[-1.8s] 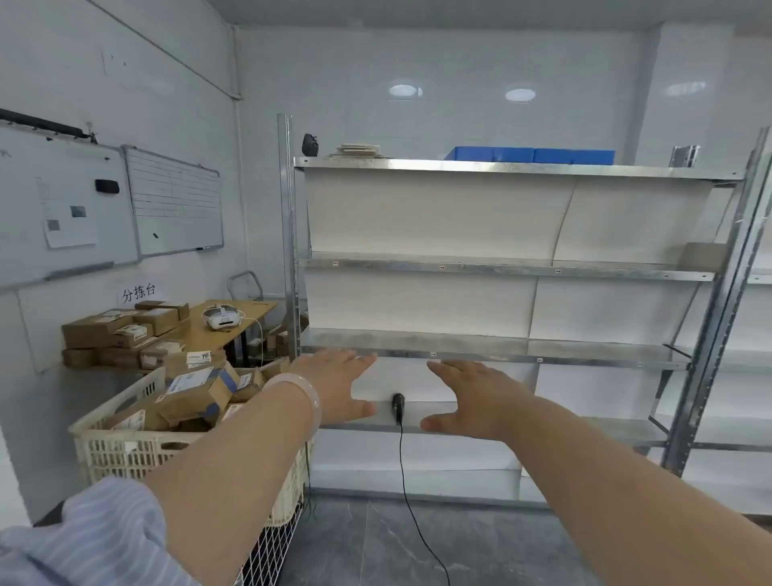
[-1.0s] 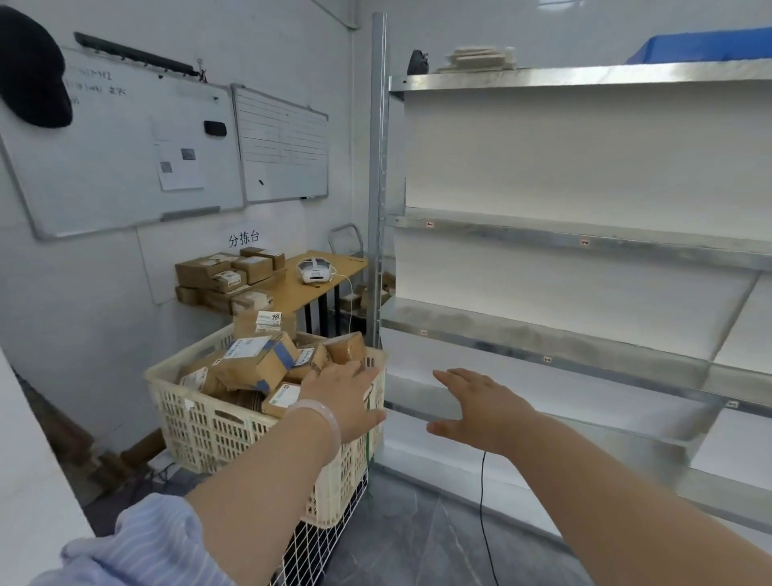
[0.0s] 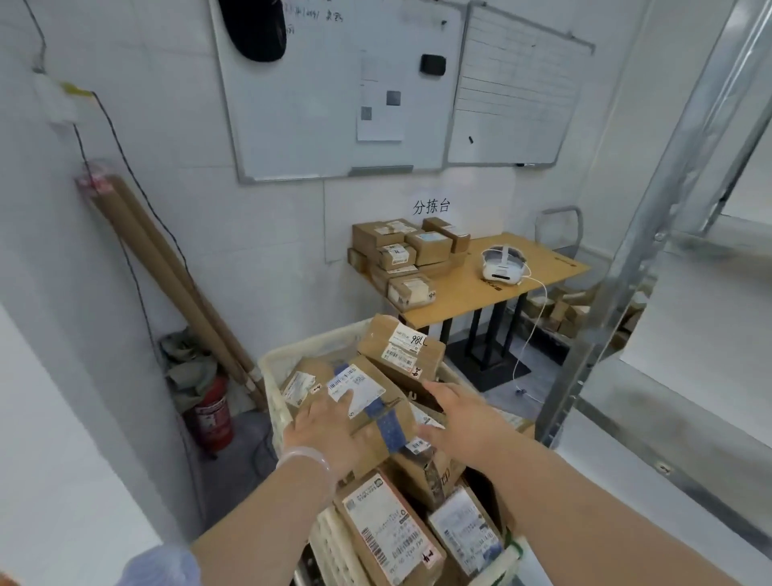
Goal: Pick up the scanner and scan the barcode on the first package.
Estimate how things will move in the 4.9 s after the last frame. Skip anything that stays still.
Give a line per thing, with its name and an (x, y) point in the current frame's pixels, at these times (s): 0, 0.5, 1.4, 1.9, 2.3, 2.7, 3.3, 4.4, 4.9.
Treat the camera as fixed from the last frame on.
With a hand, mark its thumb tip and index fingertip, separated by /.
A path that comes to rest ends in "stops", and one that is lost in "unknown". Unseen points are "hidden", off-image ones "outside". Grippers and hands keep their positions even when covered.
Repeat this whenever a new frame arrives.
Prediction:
cardboard box with blue tape: (365, 411) (363, 409) (435, 358) (619, 418) outside outside outside outside outside
left hand: (369, 422)/(349, 382) (355, 406)/(328, 387) (429, 382)/(413, 332) (609, 450)/(597, 376) outside outside outside/(688, 585) outside/(642, 557) outside/(665, 559)
right hand: (412, 423)/(422, 373) (368, 387)/(371, 357) (445, 389)/(470, 341) (632, 467)/(685, 418) outside outside outside outside outside

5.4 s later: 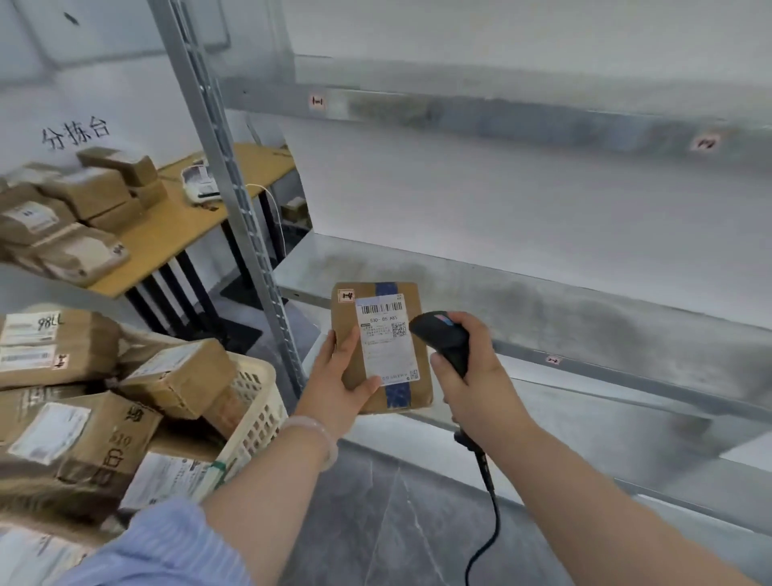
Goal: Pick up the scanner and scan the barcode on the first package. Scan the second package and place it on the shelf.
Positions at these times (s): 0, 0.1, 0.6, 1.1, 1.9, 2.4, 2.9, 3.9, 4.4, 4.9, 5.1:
black barcode scanner: (449, 342) (449, 326) (452, 275) (458, 256) (436, 124) (412, 115) (397, 146) (383, 195) (291, 266) (163, 362) (122, 372)
cardboard box with blue tape: (381, 346) (381, 325) (388, 274) (393, 271) (326, 148) (318, 75) (331, 64) (332, 47) (319, 44) stops
left hand: (376, 377)/(356, 324) (374, 359)/(353, 304) (377, 307)/(355, 244) (381, 301)/(362, 240) (288, 154)/(266, 79) (284, 24)/outside outside (306, 60)/outside (220, 249)/(182, 192) (84, 417)/(23, 379) (58, 446)/outside
right hand: (432, 353)/(442, 319) (431, 335)/(444, 299) (435, 284)/(443, 243) (442, 267)/(456, 225) (416, 142)/(442, 62) (400, 145)/(411, 76) (386, 161)/(396, 115) (376, 210)/(384, 175) (284, 282)/(283, 247) (157, 382)/(148, 342) (123, 393)/(107, 356)

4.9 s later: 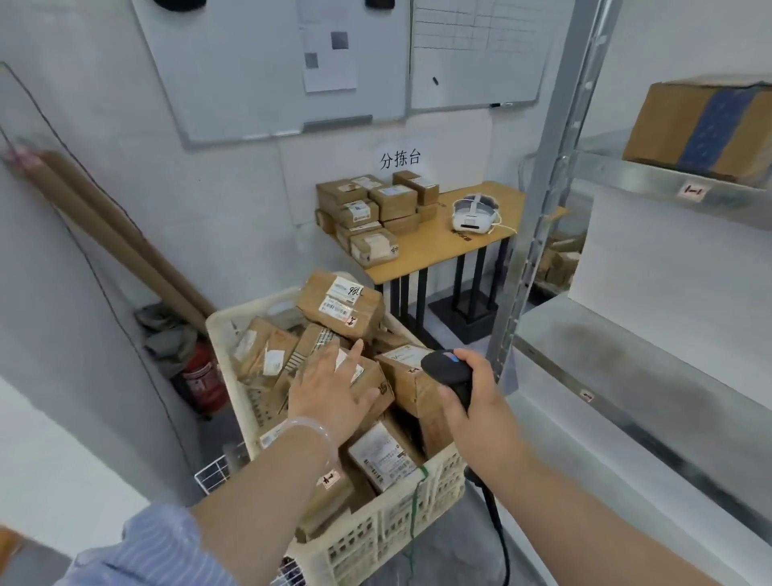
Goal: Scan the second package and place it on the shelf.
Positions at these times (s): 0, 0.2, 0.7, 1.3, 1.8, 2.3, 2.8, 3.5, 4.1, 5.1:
black barcode scanner: (454, 376) (420, 366) (384, 349) (384, 354) (395, 360) (396, 347) (457, 318) (565, 348) (589, 354) outside
cardboard box with black printed characters: (361, 384) (361, 384) (339, 379) (345, 369) (346, 356) (347, 320) (422, 248) (516, 253) (538, 252) outside
left hand: (377, 382)/(357, 335) (347, 388)/(319, 348) (346, 385)/(310, 363) (349, 392)/(318, 350) (355, 400)/(326, 330) (359, 363)/(324, 288) (437, 303)/(398, 208) (528, 314)/(491, 199) (548, 312)/(515, 200) outside
right hand: (440, 388)/(449, 354) (407, 379)/(414, 348) (376, 359)/(380, 330) (377, 364)/(379, 338) (386, 371)/(395, 342) (386, 359)/(395, 327) (442, 336)/(452, 297) (542, 359)/(567, 319) (562, 366)/(595, 326) outside

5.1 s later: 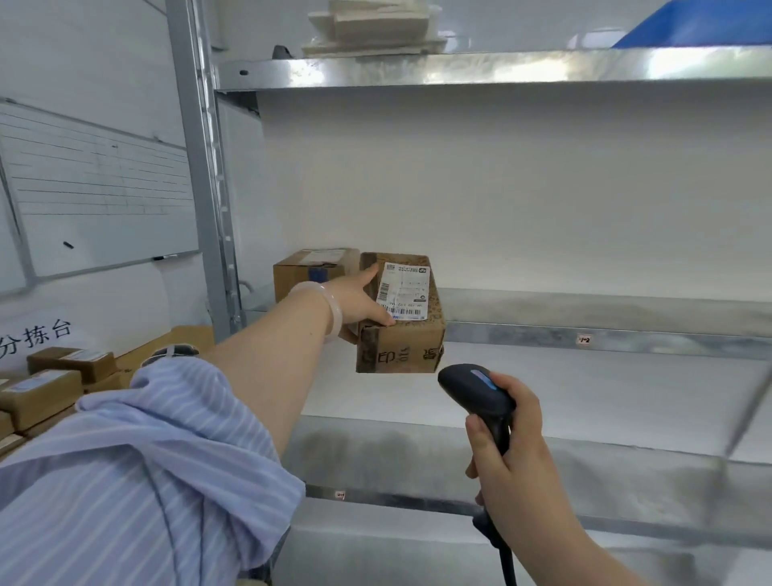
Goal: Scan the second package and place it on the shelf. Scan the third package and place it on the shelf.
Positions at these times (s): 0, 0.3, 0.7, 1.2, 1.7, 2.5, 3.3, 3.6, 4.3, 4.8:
black barcode scanner: (484, 398) (474, 385) (464, 378) (461, 390) (443, 412) outside outside outside outside outside
cardboard box with black printed characters: (402, 312) (402, 292) (400, 289) (389, 282) (381, 280) stops
left hand: (392, 325)/(378, 264) (393, 285)/(393, 267) (400, 286)/(391, 266) (408, 325)/(406, 282) (397, 355)/(387, 310) outside outside outside outside outside
right hand: (466, 420)/(483, 381) (461, 409)/(473, 371) (453, 397)/(465, 362) (449, 407)/(461, 374) (434, 433)/(442, 398) outside outside outside outside outside

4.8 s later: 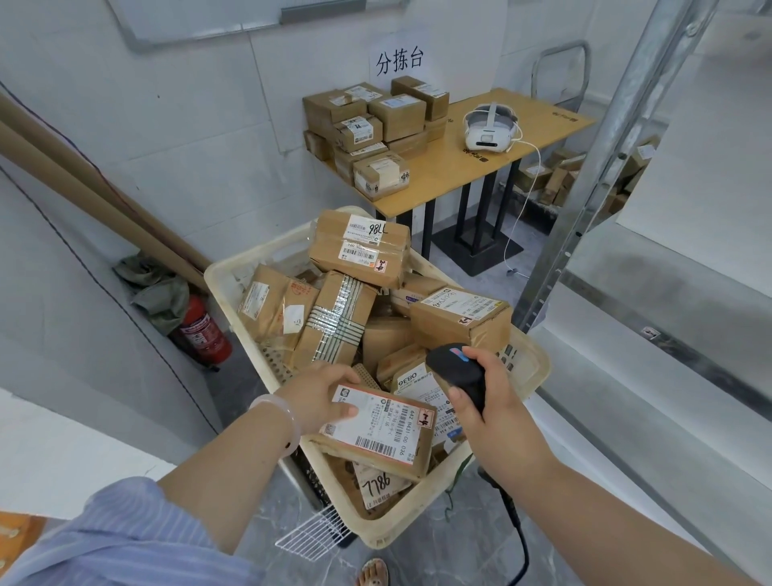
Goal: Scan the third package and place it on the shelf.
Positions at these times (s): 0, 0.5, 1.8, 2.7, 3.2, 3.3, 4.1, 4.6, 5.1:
black barcode scanner: (461, 373) (462, 380) (567, 346) outside outside outside outside outside outside
cardboard box with orange-bordered label: (376, 429) (378, 432) (461, 271) (769, 271) outside outside hidden hidden hidden
left hand: (352, 407)/(361, 381) (348, 439)/(368, 385) (437, 301)/(427, 219) (681, 297)/(706, 203) outside outside unknown
right hand: (450, 389)/(458, 353) (452, 393)/(462, 358) (539, 364)/(567, 318) outside outside outside unknown

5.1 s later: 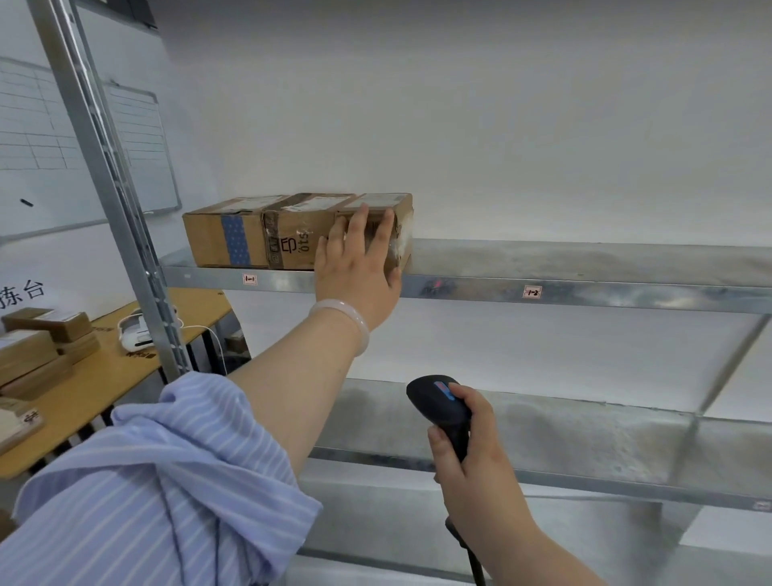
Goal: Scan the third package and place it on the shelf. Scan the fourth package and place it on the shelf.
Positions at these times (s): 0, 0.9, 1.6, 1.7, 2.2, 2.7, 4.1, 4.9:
black barcode scanner: (444, 408) (305, 476) outside outside (64, 585) (81, 556) (115, 561) (108, 552)
small cardboard box with handwritten label: (83, 578) (83, 578) (83, 578) (83, 578) (93, 574) (99, 570) (108, 555) (111, 506)
left hand: (392, 265)/(383, 209) (249, 465)/(228, 415) outside outside (56, 585)/(21, 569) (81, 574)/(33, 564) outside/(66, 525) (100, 558)/(74, 473)
right hand: (431, 433)/(443, 392) (298, 500)/(298, 459) outside outside outside/(70, 565) outside/(83, 539) outside/(104, 546) (108, 582)/(91, 540)

